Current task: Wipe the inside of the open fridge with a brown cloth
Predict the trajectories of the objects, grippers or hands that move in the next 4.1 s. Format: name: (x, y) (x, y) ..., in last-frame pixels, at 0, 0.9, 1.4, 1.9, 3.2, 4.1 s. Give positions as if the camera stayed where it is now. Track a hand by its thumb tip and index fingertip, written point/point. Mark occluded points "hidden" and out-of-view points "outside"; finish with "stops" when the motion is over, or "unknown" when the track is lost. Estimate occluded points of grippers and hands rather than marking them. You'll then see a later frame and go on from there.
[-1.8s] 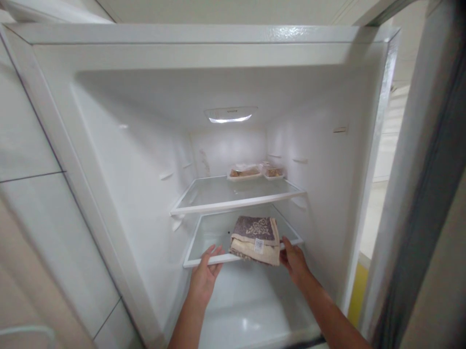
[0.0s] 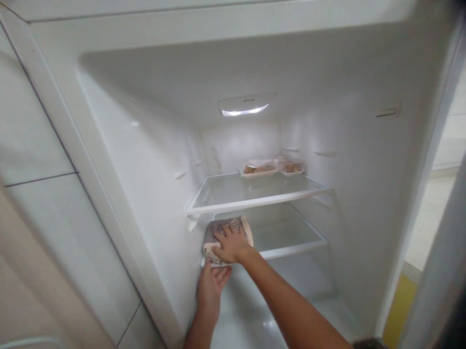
brown patterned cloth: (227, 236) (285, 219) (239, 213) (243, 228) (261, 266) (253, 260)
left hand: (210, 261)/(216, 253) (231, 254)/(234, 256) (229, 257)/(247, 256) unknown
right hand: (213, 246)/(217, 233) (274, 222)/(277, 215) (229, 219)/(235, 212) (227, 240)/(228, 228) (256, 290)/(247, 255) (283, 263)/(277, 243)

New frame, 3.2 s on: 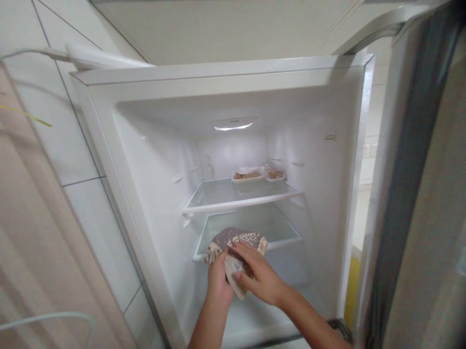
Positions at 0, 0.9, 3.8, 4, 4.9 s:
brown patterned cloth: (235, 248) (226, 243) (197, 211) (192, 225) (197, 210)
left hand: (230, 247)/(230, 244) (221, 241)/(224, 237) (216, 222)/(214, 219) (208, 237)/(206, 231) (205, 222)/(210, 214)
right hand: (237, 276)/(232, 248) (265, 258)/(261, 241) (264, 237)/(258, 230) stops

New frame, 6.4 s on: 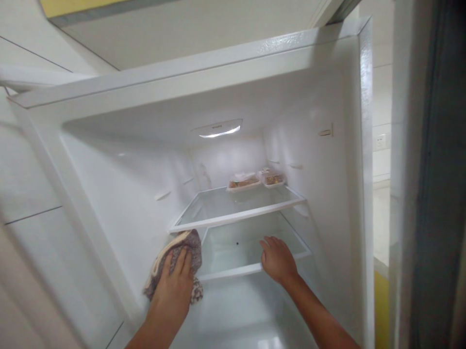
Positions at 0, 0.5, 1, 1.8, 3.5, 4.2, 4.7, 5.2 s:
brown patterned cloth: (175, 260) hidden hidden (189, 266) hidden (229, 206) (263, 207) (271, 211)

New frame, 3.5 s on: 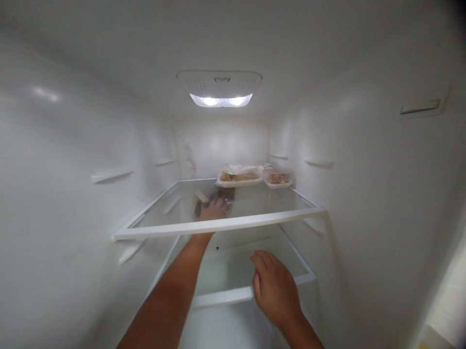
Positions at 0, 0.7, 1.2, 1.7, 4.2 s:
brown patterned cloth: hidden (215, 203) (255, 209) (266, 216) hidden

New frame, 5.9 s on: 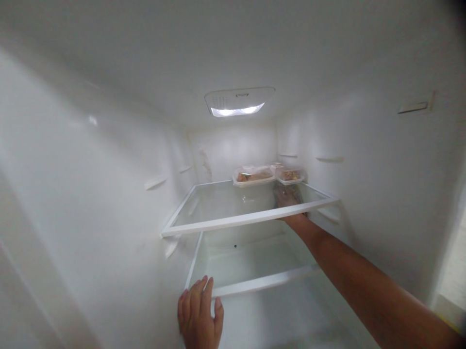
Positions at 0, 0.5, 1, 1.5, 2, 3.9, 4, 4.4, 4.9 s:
brown patterned cloth: (296, 203) (296, 203) (328, 234) (339, 255) (312, 252) (285, 196) (288, 196) (272, 226) (214, 209)
left hand: (213, 298)/(212, 281) (212, 296)/(212, 281) (212, 300)/(212, 281) (210, 304)/(211, 282) (211, 290)/(210, 272) (189, 221)/(201, 245) (190, 220)/(201, 244) (187, 222)/(204, 224) (187, 222)/(202, 226)

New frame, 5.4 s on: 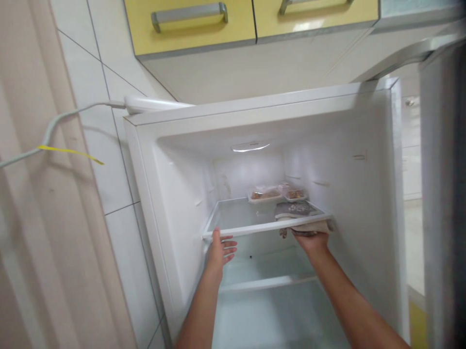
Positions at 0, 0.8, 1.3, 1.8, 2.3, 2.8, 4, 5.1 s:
brown patterned cloth: (301, 218) (262, 213) (240, 210) (293, 213) (240, 229) (266, 224) (338, 228) (227, 225)
left hand: (217, 228)/(233, 237) (214, 231)/(224, 235) (214, 233)/(222, 237) (215, 232)/(219, 235) (216, 230)/(222, 234) (216, 230)/(220, 236) (216, 230)/(221, 236) (255, 247)/(258, 261)

